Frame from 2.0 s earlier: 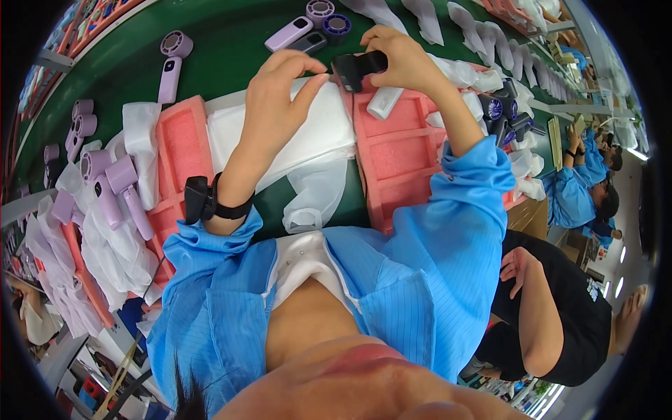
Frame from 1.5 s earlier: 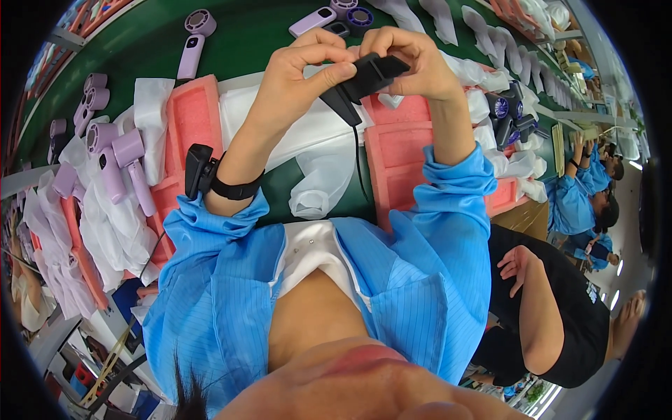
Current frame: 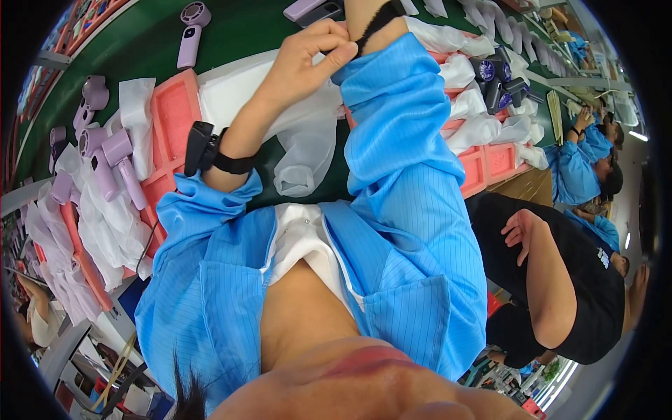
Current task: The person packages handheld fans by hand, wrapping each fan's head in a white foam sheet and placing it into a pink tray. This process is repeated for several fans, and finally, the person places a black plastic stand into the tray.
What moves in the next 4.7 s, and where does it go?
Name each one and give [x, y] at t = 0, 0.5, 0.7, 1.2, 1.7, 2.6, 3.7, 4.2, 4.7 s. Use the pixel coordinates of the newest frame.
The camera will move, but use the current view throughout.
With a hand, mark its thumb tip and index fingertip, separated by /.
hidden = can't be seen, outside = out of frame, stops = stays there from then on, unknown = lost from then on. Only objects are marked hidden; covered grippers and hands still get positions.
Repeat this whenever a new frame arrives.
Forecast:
dark navy handheld fan: [326, 13] [326, 13] [326, 13] [326, 13] [326, 13] outside [256, 23] [280, 16] [302, 11]
white foam sleeve: hidden hidden hidden hidden hidden [265, 90] [186, 7] [228, 17] [289, 5]
left hand: [359, 53]/[351, 52] [362, 8]/[352, 26] [415, 34]/[396, 36] [437, 40]/[410, 26] [461, 118]/[449, 102] [316, 74]/[308, 70] [220, 16]/[219, 11] [289, 43]/[297, 26] [305, 62]/outside
right hand: outside [465, 94]/[465, 93] [432, 45]/[433, 43] outside outside outside [263, 29]/outside [279, 40]/outside [292, 27]/outside

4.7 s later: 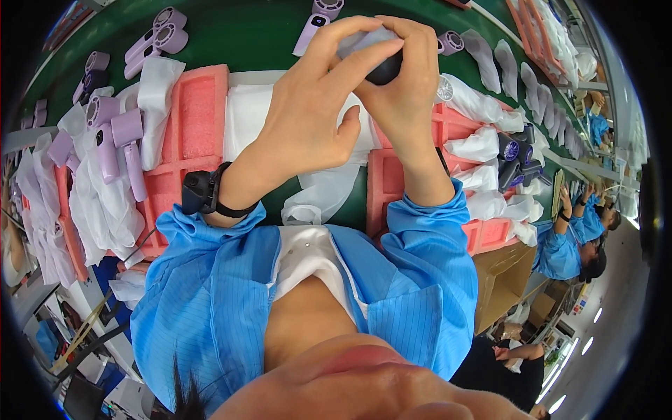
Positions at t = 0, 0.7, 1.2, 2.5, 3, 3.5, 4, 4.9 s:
dark navy handheld fan: [380, 61] [337, 20] [355, 60] [502, 69] hidden hidden hidden hidden
lavender handheld fan: [448, 43] [448, 43] [448, 43] [474, 25] [399, 46] [375, 64] [417, 56] [325, 34]
white foam sleeve: [365, 42] [357, 14] [359, 54] [502, 69] hidden hidden hidden hidden
white foam sleeve: hidden hidden hidden [316, 111] [318, 67] [310, 57] [302, 50] [283, 13]
left hand: [356, 109]/[398, 51] [326, 66]/[303, 15] [298, 39]/[279, 31] [349, 89]/[342, 86] [318, 39]/[316, 41] [306, 29]/[308, 35] [281, 18]/[295, 19] [285, 17]/[286, 14]
right hand: [354, 60]/[382, 19] [351, 62]/[356, 26] [357, 99]/[376, 58] [489, 40]/[491, 26] [426, 77]/[436, 23] [390, 93]/[412, 42] [418, 88]/[466, 46] [320, 58]/[344, 22]

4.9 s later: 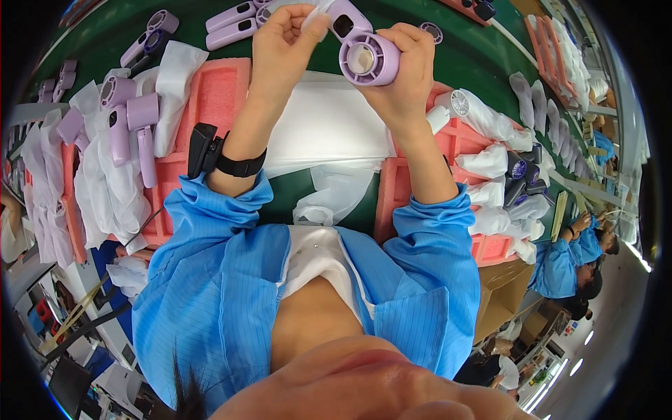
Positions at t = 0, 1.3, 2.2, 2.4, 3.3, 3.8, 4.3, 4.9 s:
lavender handheld fan: [359, 42] [365, 31] [367, 37] [406, 33] [498, 67] stops
lavender handheld fan: [430, 34] [430, 34] [430, 34] [431, 42] [432, 54] [401, 67] outside [382, 3]
white foam sleeve: [318, 15] [380, 22] [366, 37] [402, 31] [498, 67] stops
left hand: [319, 19]/[319, 16] [367, 78]/[365, 28] [321, 29]/[304, 25] [343, 40]/[334, 33] [381, 110]/[373, 91] [397, 96]/[395, 74] [292, 17]/[313, 10] [332, 20]/[350, 24]
right hand: [348, 64]/[379, 32] [361, 80]/[371, 38] [362, 86]/[374, 60] [421, 61]/[426, 47] [451, 56]/[451, 35] [428, 60]/[430, 28] outside/[294, 12] [371, 8]/[333, 18]

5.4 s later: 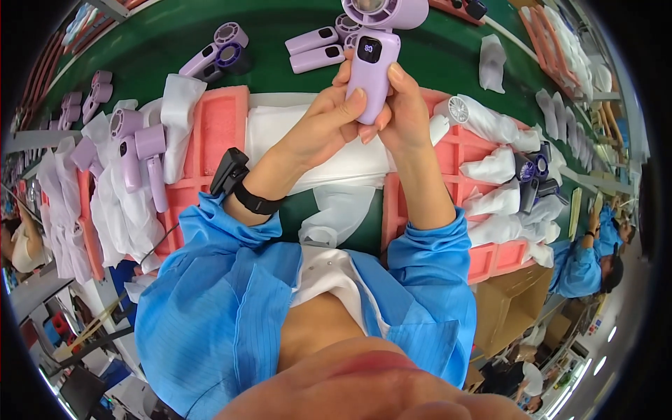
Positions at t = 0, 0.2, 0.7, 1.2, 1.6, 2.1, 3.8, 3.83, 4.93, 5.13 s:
lavender handheld fan: [373, 52] [372, 50] [372, 48] [373, 50] [392, 78] [493, 76] [334, 43] [317, 42] hidden hidden
lavender handheld fan: [320, 58] [320, 58] [320, 58] [320, 58] [320, 58] [320, 58] [320, 58] [320, 58] [409, 70] [458, 62]
white foam sleeve: hidden hidden hidden hidden [323, 156] [305, 134] [346, 32] [330, 31] hidden hidden
white foam sleeve: hidden hidden hidden hidden hidden hidden hidden hidden [307, 129] [341, 127]
left hand: [354, 85]/[382, 98] [355, 82]/[384, 100] [361, 85]/[386, 112] [363, 85]/[387, 109] [356, 90]/[370, 109] [376, 135]/[367, 125] [331, 77]/[294, 28] [331, 76]/[296, 32] [372, 134]/[365, 128] [367, 116]/[362, 113]
right hand: [393, 61]/[342, 54] [397, 55]/[345, 46] [405, 61]/[350, 49] [404, 63]/[347, 51] [435, 68]/[450, 7] [460, 61]/[487, 36] [341, 82]/[352, 47] [339, 78]/[353, 48] [427, 69]/[428, 49] [477, 71]/[483, 45]

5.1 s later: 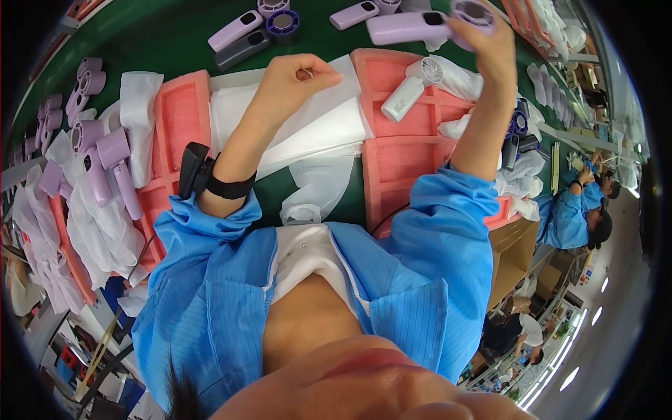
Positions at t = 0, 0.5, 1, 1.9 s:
lavender handheld fan: [430, 23] [338, 66] [332, 58] [358, 51]
white foam sleeve: [310, 100] [305, 58] [302, 37] [357, 44]
left hand: [337, 85]/[331, 83] [294, 40]/[298, 38] [288, 32]/[292, 23] [344, 95]/[354, 33]
right hand: [449, 31]/[455, 5] [320, 86]/[340, 42] [321, 86]/[322, 30] [333, 69]/[365, 17]

